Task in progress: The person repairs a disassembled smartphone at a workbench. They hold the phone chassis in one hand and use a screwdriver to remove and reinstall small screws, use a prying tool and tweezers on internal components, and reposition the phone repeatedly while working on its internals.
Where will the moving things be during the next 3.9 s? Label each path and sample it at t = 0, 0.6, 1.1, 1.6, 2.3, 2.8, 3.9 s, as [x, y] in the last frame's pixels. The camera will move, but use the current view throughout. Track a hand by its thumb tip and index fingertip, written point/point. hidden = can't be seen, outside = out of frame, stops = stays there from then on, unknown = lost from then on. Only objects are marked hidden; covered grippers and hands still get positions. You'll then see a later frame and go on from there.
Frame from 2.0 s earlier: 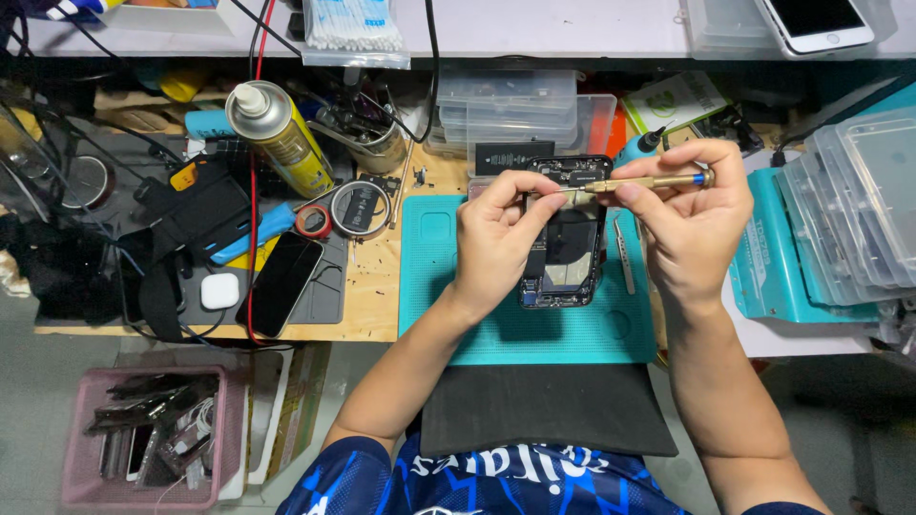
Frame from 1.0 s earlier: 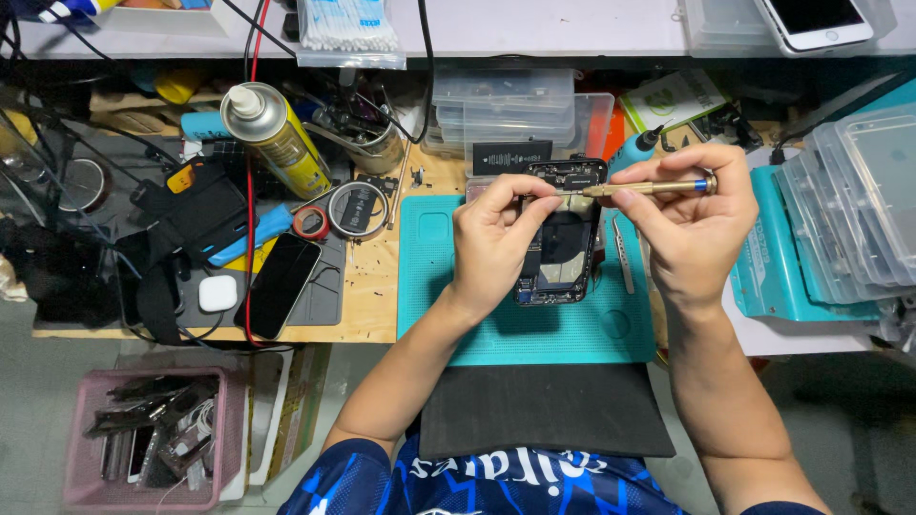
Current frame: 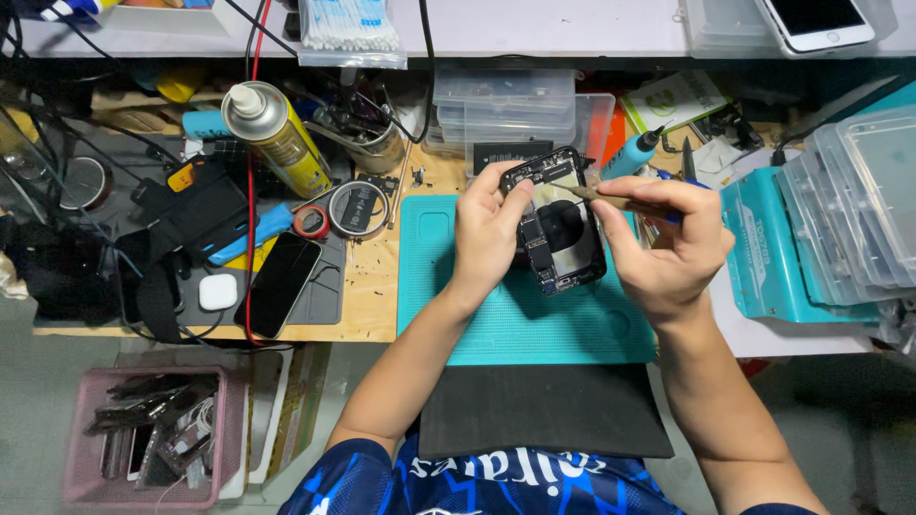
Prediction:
opened black smartphone chassis: [555, 222] [555, 223] [557, 222] [560, 238] [560, 241] [556, 241] [555, 249]
left hand: [532, 179]/[534, 161] [538, 187]/[540, 169] [539, 187]/[541, 168] [538, 191]/[545, 174] [537, 191]/[544, 173] [547, 203]/[544, 170] [550, 207]/[547, 200]
right hand: [600, 203]/[647, 186] [589, 205]/[633, 196] [592, 207]/[636, 198] [600, 202]/[648, 179] [599, 203]/[646, 179] [617, 194]/[665, 177] [619, 190]/[663, 163]

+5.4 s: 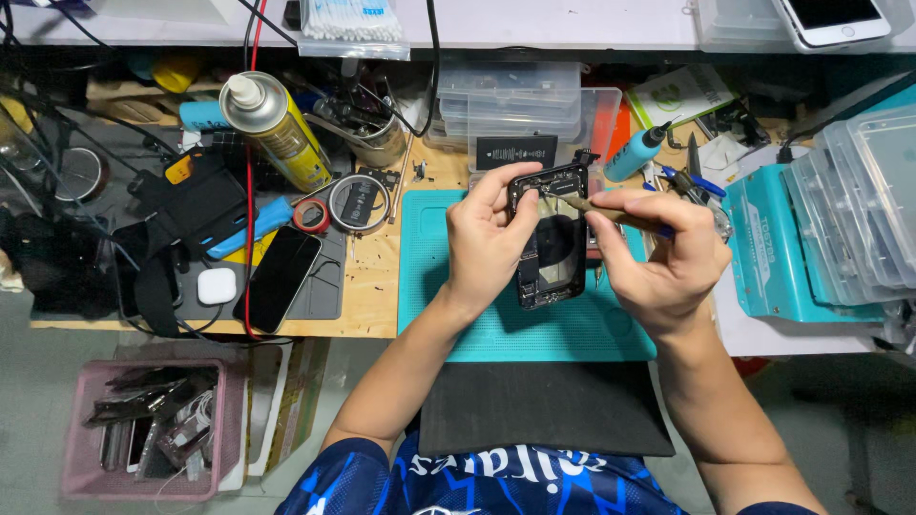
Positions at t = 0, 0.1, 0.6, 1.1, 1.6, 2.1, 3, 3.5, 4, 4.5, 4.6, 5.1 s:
opened black smartphone chassis: [550, 236] [549, 236] [549, 236] [549, 234] [545, 223] [557, 202] [604, 177] [586, 184] [572, 189] [584, 214] [582, 216] [503, 191]
gold precision screwdriver with blue band: [618, 216] [617, 217] [614, 218] [614, 218] [618, 209] [627, 193] [673, 208] [648, 198] [635, 193] [657, 187] [657, 184] [663, 162]
left hand: [537, 192]/[539, 161] [534, 195]/[537, 166] [536, 195]/[538, 166] [538, 195]/[541, 164] [536, 192]/[535, 159] [546, 176]/[547, 143] [597, 179]/[606, 144] [575, 167]/[579, 131] [560, 170]/[564, 133] [576, 203]/[560, 128] [574, 208]/[558, 128] [480, 174]/[468, 119]
right hand: [593, 214]/[637, 203] [588, 213]/[635, 203] [586, 211]/[630, 202] [585, 209]/[627, 202] [595, 204]/[634, 184] [625, 194]/[638, 189] [653, 198]/[674, 193] [632, 187]/[649, 185] [618, 189]/[644, 178] [636, 180]/[654, 169] [634, 188]/[652, 177] [643, 162]/[669, 151]

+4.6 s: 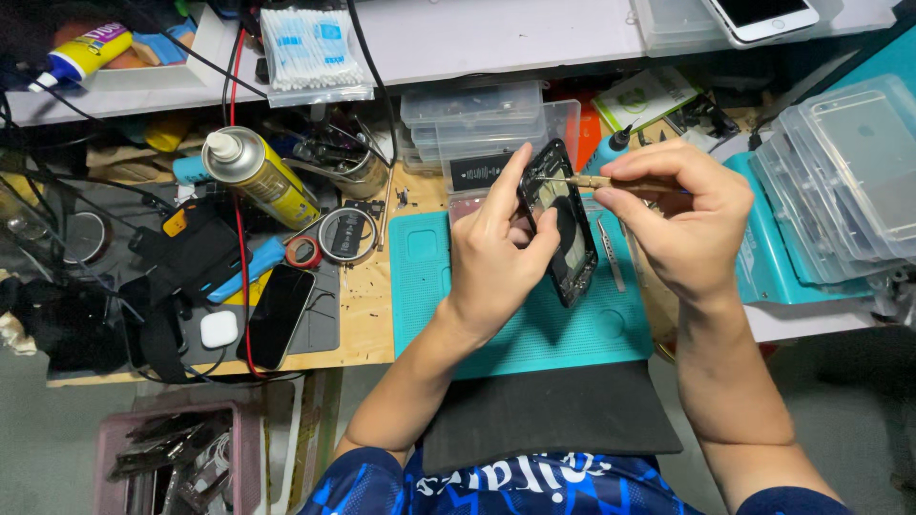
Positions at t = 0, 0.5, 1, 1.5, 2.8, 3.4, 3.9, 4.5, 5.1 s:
opened black smartphone chassis: [558, 223] [483, 206] [411, 241] [449, 236] [535, 245] [531, 248] stops
gold precision screwdriver with blue band: [625, 185] [627, 163] [649, 122] [589, 153] [545, 244] [541, 247] [576, 202] [574, 193] [576, 193]
small phone camera module: [555, 167] [555, 167] [555, 167] [560, 164] [511, 194] [503, 196] [496, 200] [503, 209] [505, 208]
left hand: [550, 216]/[523, 143] [459, 193]/[441, 143] [382, 210]/[379, 186] [418, 210]/[415, 179] [514, 214]/[510, 170] [505, 218]/[509, 178] [491, 213]/[501, 188] [499, 218]/[507, 189] [500, 218]/[510, 192]
right hand: [605, 190]/[619, 178] [609, 165]/[631, 152] [648, 89]/[634, 115] [558, 168]/[567, 152] [529, 215]/[522, 203] [545, 223]/[510, 204] [535, 210]/[540, 168] [527, 214]/[527, 193] [529, 211]/[530, 191]

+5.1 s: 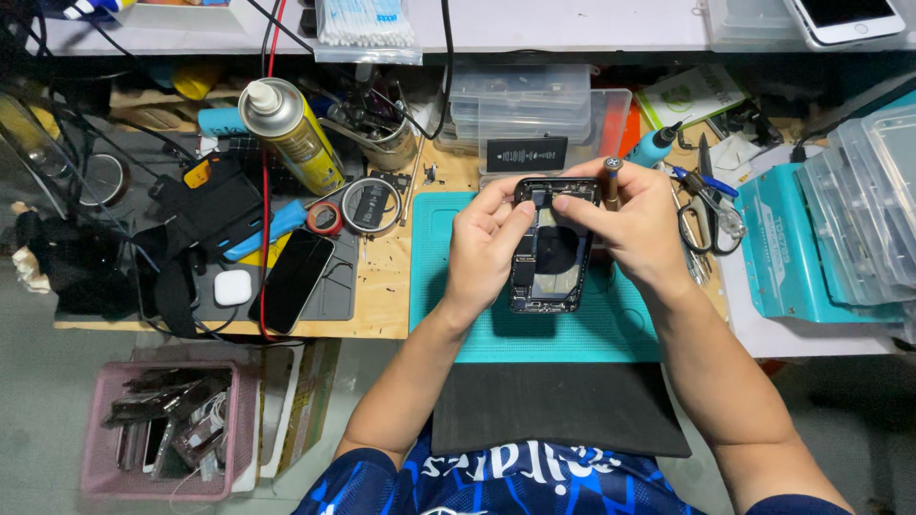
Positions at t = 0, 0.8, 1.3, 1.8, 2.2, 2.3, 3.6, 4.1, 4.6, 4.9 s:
opened black smartphone chassis: [552, 245] [550, 250] [544, 250] [545, 253] [553, 243] [552, 244] [487, 221] [522, 205] [522, 208] [526, 199]
gold precision screwdriver with blue band: [611, 189] [608, 200] [594, 203] [590, 207] [578, 215] [577, 216] [641, 154] [590, 189] [583, 199] [585, 198]
left hand: [530, 206]/[542, 181] [527, 197]/[536, 191] [522, 194]/[529, 194] [528, 181]/[535, 193] [550, 215]/[552, 181] [552, 213]/[554, 174] [476, 175]/[486, 172] [516, 177]/[519, 167] [518, 177]/[516, 164] [523, 181]/[525, 161]
right hand: [560, 202]/[563, 181] [552, 213]/[554, 181] [548, 225]/[555, 168] [559, 206]/[567, 184] [563, 201]/[566, 186] [561, 201]/[567, 186] [630, 123]/[599, 148] [573, 191]/[573, 177] stops

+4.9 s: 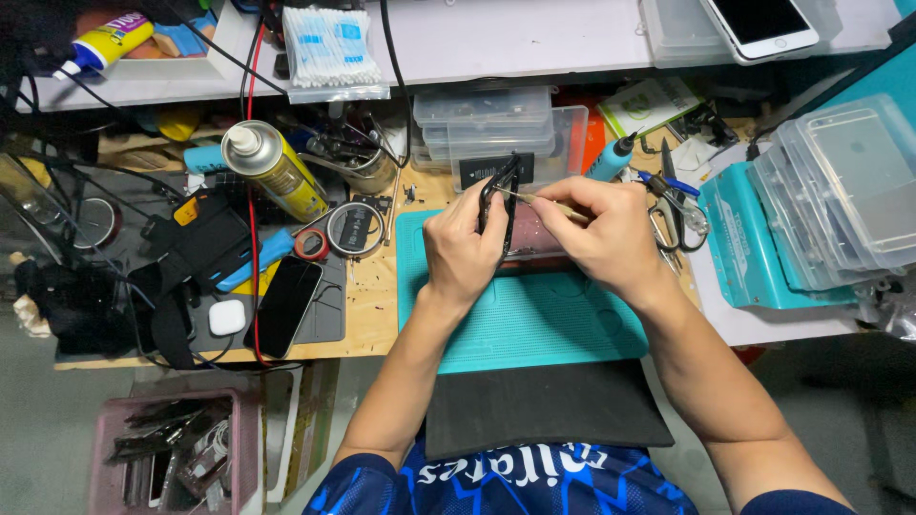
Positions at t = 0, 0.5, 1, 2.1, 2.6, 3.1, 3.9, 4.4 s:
opened black smartphone chassis: [501, 212] [504, 224] [502, 233] [504, 227] [504, 229] [496, 237] [415, 242] [431, 245]
gold precision screwdriver with blue band: [555, 207] [554, 206] [558, 210] [561, 207] [564, 208] [587, 197] [539, 170] [507, 168]
left hand: [497, 195]/[496, 177] [503, 195]/[500, 190] [502, 200]/[497, 203] [505, 197]/[500, 199] [504, 200]/[498, 201] [488, 197]/[490, 187] [400, 203]/[400, 193] [415, 205]/[417, 192]
right hand: [540, 203]/[539, 193] [539, 208]/[541, 190] [539, 203]/[539, 197] [540, 205]/[539, 195] [546, 210]/[544, 195] [571, 199]/[564, 184] [527, 171]/[524, 176] [492, 165]/[496, 172]

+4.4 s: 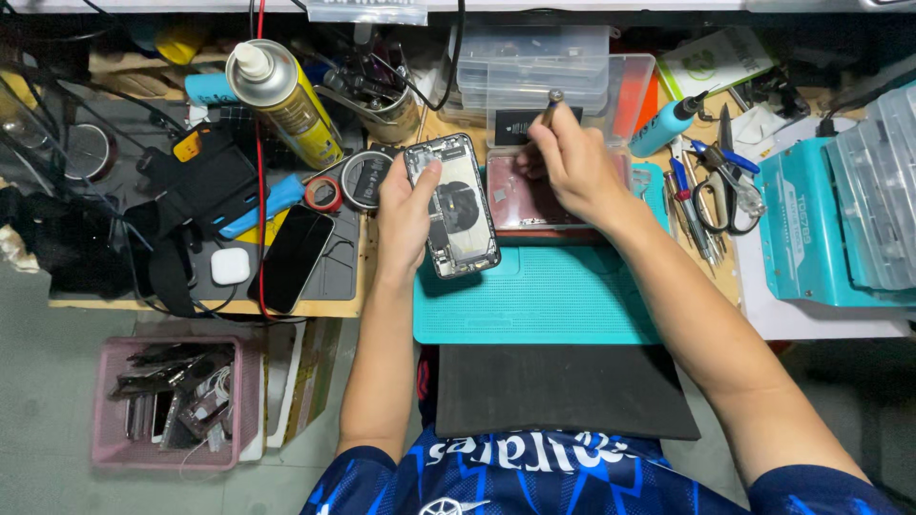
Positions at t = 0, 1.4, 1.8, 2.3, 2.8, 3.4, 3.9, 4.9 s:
opened black smartphone chassis: [452, 206] [524, 208] [568, 197] [561, 208] [547, 216] [553, 213] [557, 217] [570, 207]
gold precision screwdriver with blue band: [545, 126] [635, 139] [651, 145] [626, 165] [616, 182] [614, 190] [610, 190] [653, 174]
left hand: [438, 160]/[441, 146] [520, 164]/[532, 149] [585, 177]/[582, 154] [578, 181]/[578, 168] [572, 192]/[572, 179] [580, 189]/[583, 179] [581, 183]/[584, 176] [603, 184]/[590, 178]
right hand: [529, 120]/[532, 129] [599, 161]/[604, 149] [613, 164]/[616, 150] [601, 175]/[607, 161] [602, 193]/[596, 183] [612, 198]/[617, 186] [605, 197]/[622, 182] [631, 188]/[635, 184]

